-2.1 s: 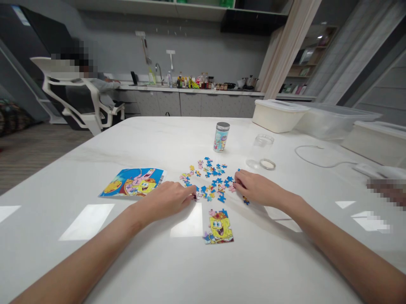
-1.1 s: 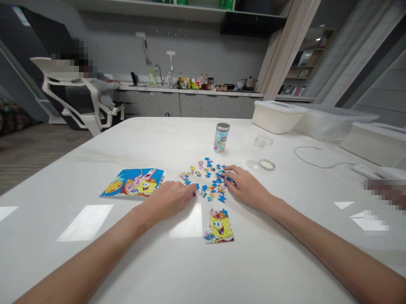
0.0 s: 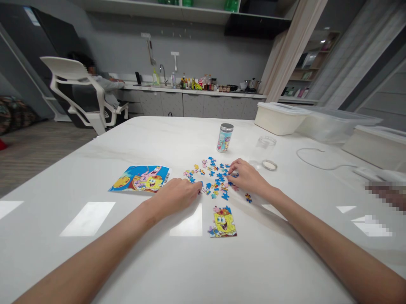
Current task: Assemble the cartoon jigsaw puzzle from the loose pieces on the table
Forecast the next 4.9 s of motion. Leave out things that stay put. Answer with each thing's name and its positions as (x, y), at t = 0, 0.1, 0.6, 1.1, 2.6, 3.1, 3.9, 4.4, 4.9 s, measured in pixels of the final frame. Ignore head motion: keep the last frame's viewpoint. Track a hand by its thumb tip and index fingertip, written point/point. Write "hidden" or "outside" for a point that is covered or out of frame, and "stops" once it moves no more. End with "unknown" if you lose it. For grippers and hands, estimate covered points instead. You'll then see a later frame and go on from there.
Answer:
left hand: (195, 190)/(195, 193) (195, 190)/(194, 193) (195, 190)/(194, 193) (195, 190)/(194, 193) (185, 184)/(186, 183) (188, 184)/(186, 175) (187, 184)/(183, 182) (188, 184)/(184, 182) (190, 187)/(192, 181)
right hand: (229, 176)/(229, 177) (229, 176)/(229, 176) (230, 176)/(229, 176) (230, 174)/(227, 174) (242, 182)/(233, 175) (244, 181)/(241, 182) (236, 183)/(236, 186) (233, 182)/(233, 184) (227, 189)/(221, 190)

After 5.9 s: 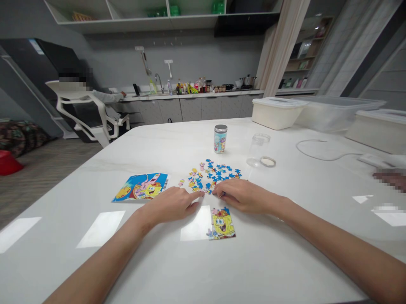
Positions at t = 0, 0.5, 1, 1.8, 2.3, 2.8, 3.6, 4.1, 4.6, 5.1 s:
blue jigsaw piece with patterned edge: hidden (219, 194) (218, 187) (217, 186) (217, 195) (219, 202) (219, 205) stops
left hand: (196, 204)/(201, 196) (195, 203)/(201, 195) (195, 203)/(191, 205) (203, 195)/(188, 206) (202, 200)/(191, 203) (205, 218)/(215, 218) (206, 221)/(218, 220) stops
right hand: (224, 198)/(218, 200) (223, 194)/(219, 197) (217, 188)/(218, 187) (217, 190)/(217, 188) (218, 197)/(215, 195) (219, 203)/(215, 201) (219, 204)/(215, 204) (220, 204)/(216, 205) (219, 205)/(216, 206) (219, 201)/(216, 202)

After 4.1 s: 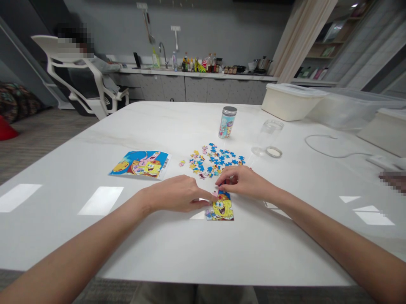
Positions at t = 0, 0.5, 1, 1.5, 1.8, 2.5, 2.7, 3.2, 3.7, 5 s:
solid blue jigsaw piece: (225, 182) (225, 182) (225, 182) (225, 182) (224, 181) (230, 178) (228, 178) (214, 180) stops
left hand: (204, 203)/(217, 203) (204, 203)/(218, 202) (205, 203)/(217, 202) (206, 203)/(217, 200) (205, 199)/(209, 194) (202, 192)/(203, 192) (202, 192)/(202, 192) (214, 189)/(208, 178) (211, 184)/(211, 177) (212, 186)/(213, 177)
right hand: (220, 188)/(216, 189) (219, 189)/(215, 189) (219, 185)/(216, 185) (226, 176)/(221, 178) (227, 180)/(225, 180) (230, 181)/(228, 180) (232, 180)/(229, 181) (216, 185)/(216, 177) (214, 188)/(215, 178) (212, 187)/(218, 178)

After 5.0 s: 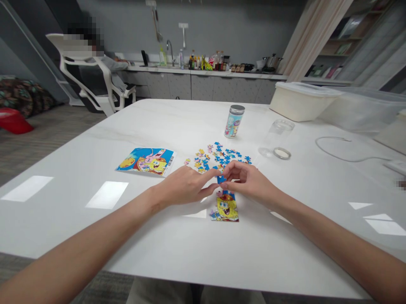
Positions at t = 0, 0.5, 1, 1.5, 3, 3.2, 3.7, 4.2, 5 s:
solid blue jigsaw piece: (221, 179) (221, 178) (225, 179) (230, 180) (229, 189) stops
left hand: (218, 185)/(219, 176) (213, 181)/(222, 173) (214, 183)/(220, 175) (215, 194)/(215, 191) (216, 204)/(224, 195) (216, 205)/(224, 195) (216, 205)/(225, 196) (216, 207)/(222, 196) (214, 206)/(218, 194)
right hand: (219, 187)/(224, 178) (219, 183)/(226, 178) (223, 180)/(222, 177) (229, 180)/(228, 178) (232, 188)/(231, 189) (232, 188)/(232, 190) (231, 184)/(232, 185) (246, 153)/(246, 153) (250, 155)/(245, 153)

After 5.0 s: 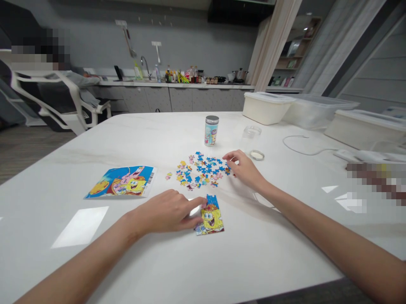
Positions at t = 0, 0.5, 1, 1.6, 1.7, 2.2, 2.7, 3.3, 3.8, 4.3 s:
left hand: (199, 219)/(203, 205) (200, 216)/(203, 204) (200, 208)/(200, 199) (197, 208)/(200, 200) (197, 208)/(200, 199) (197, 208)/(200, 199) (197, 208)/(199, 200) (178, 184)/(179, 176) (166, 178)/(166, 183) (174, 179)/(174, 179)
right hand: (228, 162)/(224, 160) (225, 171)/(220, 170) (225, 172)/(218, 172) (224, 173)/(218, 173) (224, 173)/(218, 173) (224, 174)/(218, 172) (224, 174)/(217, 173) stops

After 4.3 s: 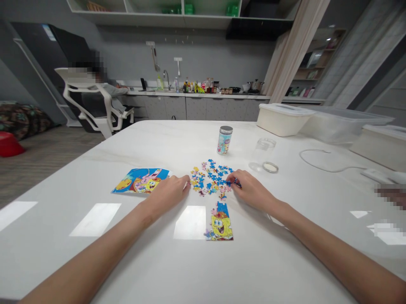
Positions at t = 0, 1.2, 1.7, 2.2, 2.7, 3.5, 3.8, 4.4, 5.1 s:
small blue jigsaw piece: hidden (200, 190) (197, 188) (196, 186) (196, 186) (206, 191) (212, 194) (223, 189) (223, 199)
left hand: (188, 183)/(187, 183) (196, 192)/(198, 188) (196, 190)/(195, 186) (195, 188)/(194, 185) (196, 189)/(194, 181) (209, 192)/(204, 196) (212, 194)/(210, 199) (213, 215)/(214, 213) (211, 216)/(218, 214)
right hand: (234, 183)/(227, 183) (227, 190)/(219, 193) (226, 191)/(218, 195) (226, 190)/(221, 193) (225, 192)/(222, 193) (221, 189)/(216, 190) (215, 195)/(212, 196) (222, 188)/(221, 187) (224, 197)/(220, 195)

